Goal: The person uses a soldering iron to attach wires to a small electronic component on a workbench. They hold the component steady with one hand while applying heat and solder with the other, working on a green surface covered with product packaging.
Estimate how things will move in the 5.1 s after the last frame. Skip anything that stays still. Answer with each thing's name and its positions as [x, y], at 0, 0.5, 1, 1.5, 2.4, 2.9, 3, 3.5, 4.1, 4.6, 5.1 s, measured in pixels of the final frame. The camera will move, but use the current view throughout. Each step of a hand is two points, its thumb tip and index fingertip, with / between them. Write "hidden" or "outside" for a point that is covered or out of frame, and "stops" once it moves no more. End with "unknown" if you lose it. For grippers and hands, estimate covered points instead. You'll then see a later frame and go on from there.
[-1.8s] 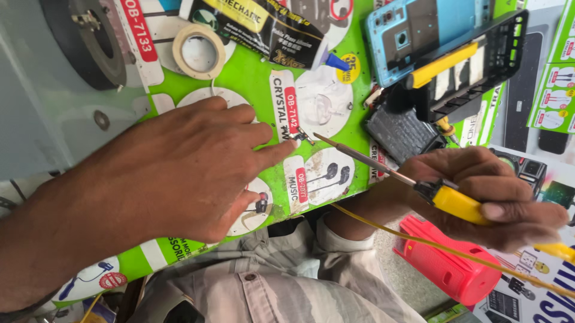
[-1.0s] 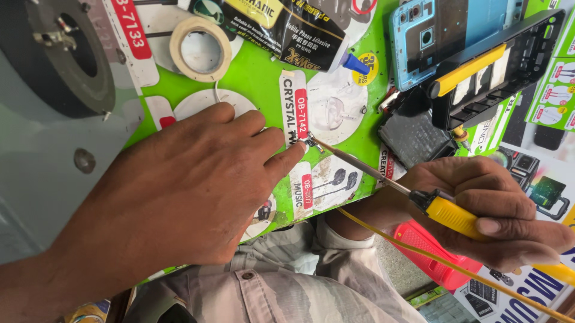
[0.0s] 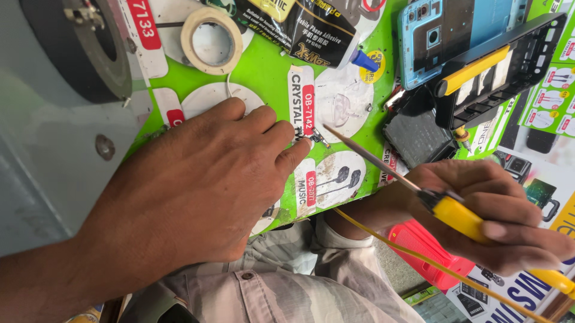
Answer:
yellow soldering iron: [440, 205] [434, 206] [435, 207] [440, 209] [445, 203] [550, 186] [574, 182] [450, 196] [432, 198] [416, 213] [419, 212]
small electronic component: [318, 138] [318, 139] [318, 139] [320, 138] [323, 134] [302, 138] [298, 165] stops
left hand: [246, 192]/[262, 147] [243, 191]/[264, 146] [234, 193]/[263, 144] [242, 189]/[269, 139] [245, 186]/[262, 150] [223, 206]/[243, 169] [226, 178]/[221, 168] [238, 161]/[230, 159] [257, 150]/[249, 155] [251, 154]/[237, 157] [259, 152]/[252, 146]
right hand: [530, 256]/[549, 225] [532, 258]/[527, 227] [544, 272]/[510, 223] [536, 270]/[522, 233] [534, 236]/[530, 215] outside outside/[567, 193] [501, 217]/[468, 194] [477, 219]/[458, 200] [455, 231]/[435, 221] [458, 234]/[443, 218]

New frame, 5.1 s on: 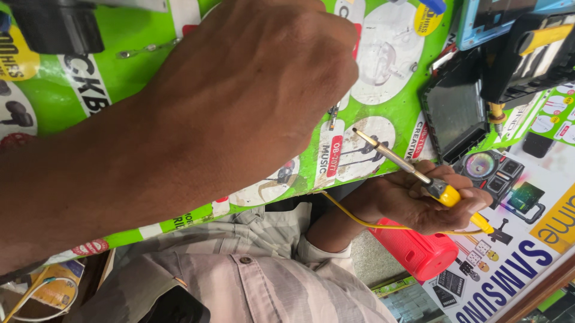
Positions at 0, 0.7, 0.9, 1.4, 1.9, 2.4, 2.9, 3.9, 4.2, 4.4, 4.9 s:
yellow soldering iron: [438, 189] [428, 193] [416, 192] [413, 187] [422, 180] [438, 188] [407, 174] stops
thin white wire: hidden hidden hidden outside [289, 10] hidden hidden [327, 19] [327, 19] stops
left hand: [296, 92]/[290, 83] [304, 91]/[299, 88] [313, 98]/[300, 102] [323, 109]/[312, 115] [327, 120]/[329, 117] [344, 142]/[351, 136] [336, 134]/[342, 131] [336, 124]/[338, 124] [334, 122]/[337, 124] stops
right hand: [478, 215]/[462, 198] [470, 209]/[441, 201] [462, 207]/[440, 198] [460, 203]/[442, 191] [476, 191]/[461, 180] [492, 200]/[473, 194] [449, 185]/[431, 184] stops

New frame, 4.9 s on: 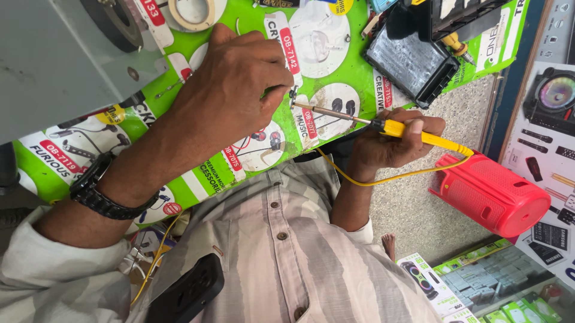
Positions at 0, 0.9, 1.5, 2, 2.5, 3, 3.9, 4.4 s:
yellow soldering iron: [385, 127] [384, 127] [392, 117] [388, 120] [388, 120] [398, 124] stops
thin white wire: [237, 27] [238, 27] [238, 26] [239, 25] [239, 24] hidden hidden [286, 93]
left hand: [281, 91]/[282, 92] [281, 92]/[281, 92] [282, 92]/[281, 93] [281, 91]/[282, 91] [281, 90]/[280, 92] [269, 73]/[270, 70] [280, 94]/[281, 96] [274, 95]/[281, 95]
right hand: [425, 125]/[414, 126] [424, 122]/[411, 124] [431, 119]/[414, 121] [427, 119]/[410, 121] [428, 120]/[411, 122] [436, 123]/[418, 122] stops

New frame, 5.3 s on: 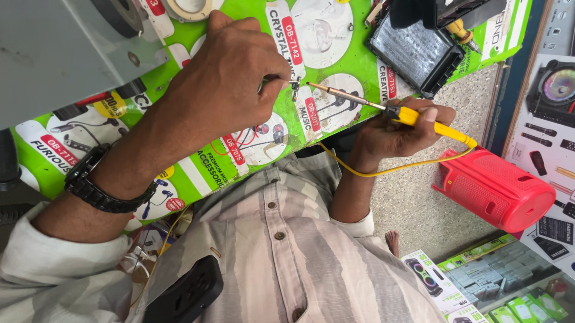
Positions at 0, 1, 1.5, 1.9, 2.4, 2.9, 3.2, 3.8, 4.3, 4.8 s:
yellow soldering iron: [399, 114] [394, 112] [393, 112] [392, 111] [391, 110] [389, 114] [388, 114] [387, 115] [386, 115] [383, 113]
thin white wire: [288, 82] [292, 82] [290, 83] [290, 81] [289, 81] [289, 81] [289, 82] [288, 82] [258, 75] [258, 75]
left hand: [280, 82]/[282, 82] [278, 84]/[278, 87] [278, 82]/[279, 86] [279, 83]/[274, 87] [278, 83]/[273, 87] [276, 81]/[272, 87] [278, 83]/[273, 87] [277, 85]/[273, 86] [277, 40]/[284, 41] [230, 33]/[241, 27]
right hand: [438, 114]/[423, 114] [435, 111]/[419, 113] [434, 111]/[417, 113] [434, 110]/[415, 113] [431, 110]/[417, 112] [430, 115]/[418, 113] [427, 115]/[419, 113] [425, 114]/[416, 114] [426, 116]/[413, 115] [421, 114]/[406, 113]

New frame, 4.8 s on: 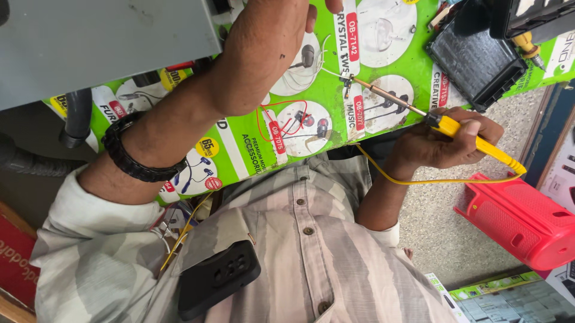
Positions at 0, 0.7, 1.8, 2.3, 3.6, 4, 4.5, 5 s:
left hand: [316, 22]/[329, 16] [337, 81]/[334, 79] [333, 84]/[331, 76] [333, 83]/[332, 75] [335, 81]/[333, 71] [335, 78]/[335, 69] [333, 76]/[336, 69] [333, 77]/[339, 65]
right hand: [483, 129]/[464, 126] [485, 134]/[469, 128] [496, 126]/[480, 124] [489, 130]/[473, 127] [492, 131]/[484, 125] [492, 131]/[482, 125] [491, 131]/[481, 123] [489, 133]/[477, 126]

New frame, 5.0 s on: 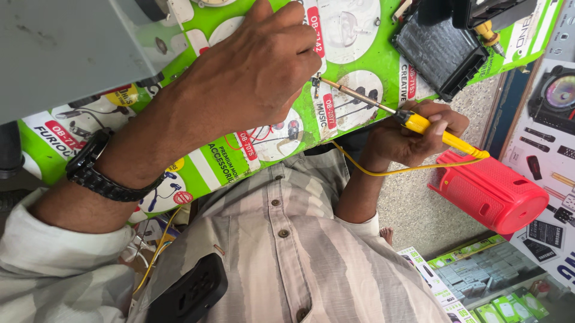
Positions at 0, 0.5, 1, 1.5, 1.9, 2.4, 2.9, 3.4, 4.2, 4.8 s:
yellow soldering iron: [407, 119] [409, 112] [421, 112] [412, 113] [409, 117] [410, 114] [407, 117] [411, 119] [457, 100] [446, 105]
left hand: [292, 84]/[298, 72] [288, 86]/[293, 71] [295, 81]/[294, 72] [297, 78]/[293, 71] [298, 74]/[295, 63] [296, 75]/[296, 63] [293, 78]/[295, 65] [297, 77]/[295, 64] [294, 84]/[284, 70] [263, 152]/[266, 121]
right hand: [449, 125]/[438, 118] [452, 115]/[439, 110] [463, 115]/[447, 113] [453, 117]/[442, 110] [450, 120]/[438, 115] [451, 119]/[439, 112] [446, 120]/[436, 115] [452, 123]/[442, 117] [462, 131]/[465, 104] [453, 135]/[459, 112]

